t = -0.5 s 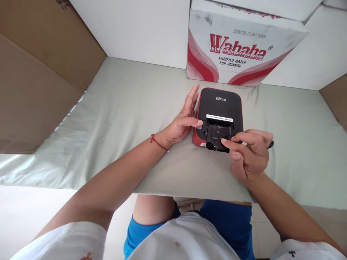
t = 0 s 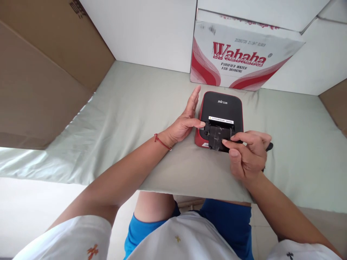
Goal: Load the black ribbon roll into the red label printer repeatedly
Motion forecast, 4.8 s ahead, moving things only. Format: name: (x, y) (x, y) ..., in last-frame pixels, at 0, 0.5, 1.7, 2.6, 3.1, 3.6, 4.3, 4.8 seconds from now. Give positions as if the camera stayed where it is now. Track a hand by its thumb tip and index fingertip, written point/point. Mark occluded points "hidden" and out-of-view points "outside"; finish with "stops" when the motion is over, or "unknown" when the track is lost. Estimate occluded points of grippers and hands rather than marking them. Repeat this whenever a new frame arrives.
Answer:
black ribbon roll: (219, 136) (219, 136) (225, 110) (235, 167) stops
black ribbon roll: (269, 147) (269, 147) (269, 147) (263, 144) (239, 125) (220, 121) (215, 124) (218, 130)
left hand: (205, 123)/(202, 86) (206, 126)/(203, 86) (201, 105)/(205, 103) (201, 104)/(204, 103) (201, 104)/(205, 102) (198, 106)/(204, 100) (230, 145)/(228, 148) (231, 150)/(227, 156)
right hand: (232, 149)/(219, 144) (233, 147)/(222, 144) (229, 116)/(226, 111) (258, 146)/(257, 142) (237, 129)/(229, 124) (217, 118)/(215, 119) (250, 59)/(242, 63) (236, 116)/(225, 109)

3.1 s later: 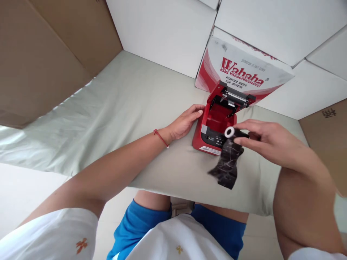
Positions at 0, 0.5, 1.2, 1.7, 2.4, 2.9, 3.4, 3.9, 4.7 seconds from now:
black ribbon roll: (236, 135) (217, 129) (215, 130) (217, 136) (217, 140) stops
left hand: (204, 110)/(206, 109) (203, 112)/(207, 107) (226, 152)/(223, 155) (226, 156)/(222, 162) (203, 120)/(214, 118) (204, 125)/(209, 123) (208, 114)/(209, 99) (206, 123)/(210, 99) (205, 128)/(212, 99)
right hand: (234, 138)/(227, 132) (216, 125)/(213, 126) (255, 81)/(247, 82) (235, 127)/(226, 119) (226, 140)/(220, 126) (227, 139)/(219, 127) (240, 144)/(228, 128) (244, 140)/(233, 127) (231, 161)/(216, 144)

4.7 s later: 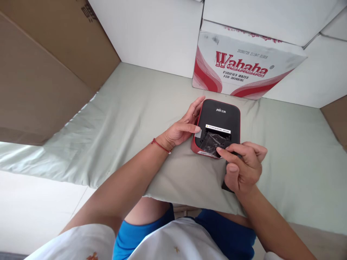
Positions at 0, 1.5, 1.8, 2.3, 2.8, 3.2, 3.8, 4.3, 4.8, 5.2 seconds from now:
black ribbon roll: (226, 183) (226, 183) (226, 183) (226, 183) (226, 183) (226, 183) (222, 126) (218, 129) (223, 121) (220, 127)
black ribbon roll: (214, 142) (214, 142) (214, 142) (220, 128) (271, 164) (254, 160) (263, 162) stops
left hand: (200, 130)/(208, 97) (202, 135)/(202, 96) (203, 134)/(207, 98) (203, 128)/(207, 97) (203, 118)/(207, 104) stops
right hand: (230, 166)/(213, 148) (231, 155)/(226, 164) (230, 130)/(228, 142) (222, 130)/(219, 127) (267, 161)/(266, 160) (242, 153)/(238, 148) (227, 128)/(222, 124) (223, 129)/(222, 132) (230, 123)/(223, 120) (220, 128)/(214, 125)

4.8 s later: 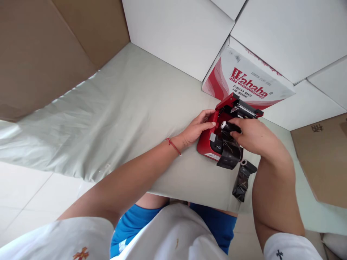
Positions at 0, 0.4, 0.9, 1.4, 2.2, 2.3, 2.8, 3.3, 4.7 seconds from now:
black ribbon roll: (230, 130) (226, 135) (230, 141) stops
left hand: (218, 124)/(217, 113) (218, 124)/(217, 113) (220, 126)/(218, 113) (209, 111)/(208, 105) (212, 111)/(216, 113) (216, 116)/(214, 111) (220, 124)/(212, 97) (221, 126)/(221, 109) (213, 140)/(218, 101)
right hand: (234, 133)/(226, 128) (224, 135)/(217, 131) (227, 133)/(220, 131) (271, 128)/(262, 123) (248, 147)/(234, 140) (247, 147)/(234, 140) (246, 148)/(231, 140) (240, 168)/(223, 151) (235, 162)/(226, 156)

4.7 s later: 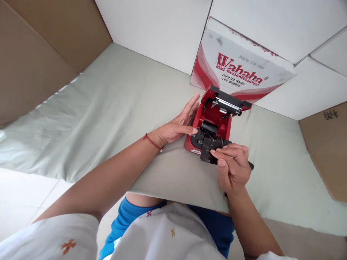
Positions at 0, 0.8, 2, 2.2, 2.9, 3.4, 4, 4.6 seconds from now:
black ribbon roll: (210, 131) (213, 130) (220, 168) stops
black ribbon roll: (250, 166) (250, 166) (246, 164) (252, 177) (220, 128) (217, 129) (209, 135) (210, 130)
left hand: (197, 135)/(202, 93) (201, 114)/(205, 106) (201, 114)/(205, 107) (201, 114)/(205, 107) (202, 113)/(205, 107) (206, 119)/(206, 105) (213, 147)/(215, 114) (215, 163)/(221, 158)
right hand: (221, 158)/(209, 153) (215, 130)/(214, 126) (242, 164)/(242, 158) (248, 177)/(246, 170) (216, 127)/(212, 125) (213, 130)/(207, 125) (218, 151)/(213, 146) (265, 94)/(246, 90)

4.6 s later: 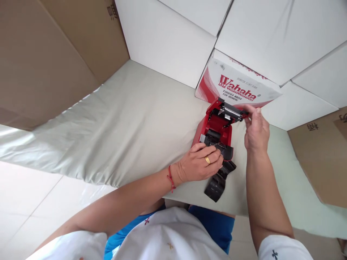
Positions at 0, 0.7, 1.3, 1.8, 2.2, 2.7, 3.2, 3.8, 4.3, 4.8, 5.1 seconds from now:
black ribbon roll: (226, 169) (226, 169) (226, 169) (226, 169) (226, 169) (226, 169) (226, 169) (226, 169) (226, 169) (233, 178) (227, 138)
black ribbon roll: (214, 137) (216, 148) (214, 150) (214, 150) (214, 150) (214, 150) (214, 150) (218, 134) (246, 167) (242, 171) (239, 173)
left hand: (218, 166)/(224, 161) (216, 166)/(223, 162) (199, 135)/(208, 124) (203, 137)/(206, 128) (201, 140)/(196, 113) (199, 139)/(198, 107) (201, 138)/(205, 115) (202, 137)/(207, 118) stops
right hand: (259, 109)/(243, 104) (226, 150)/(223, 140) (221, 153)/(223, 139) (220, 154)/(221, 141) (223, 164)/(215, 156) (223, 163)/(215, 157) (227, 137)/(222, 145) (221, 138)/(219, 134) (247, 168)/(247, 165) (232, 177)/(225, 172) (229, 141)/(222, 136)

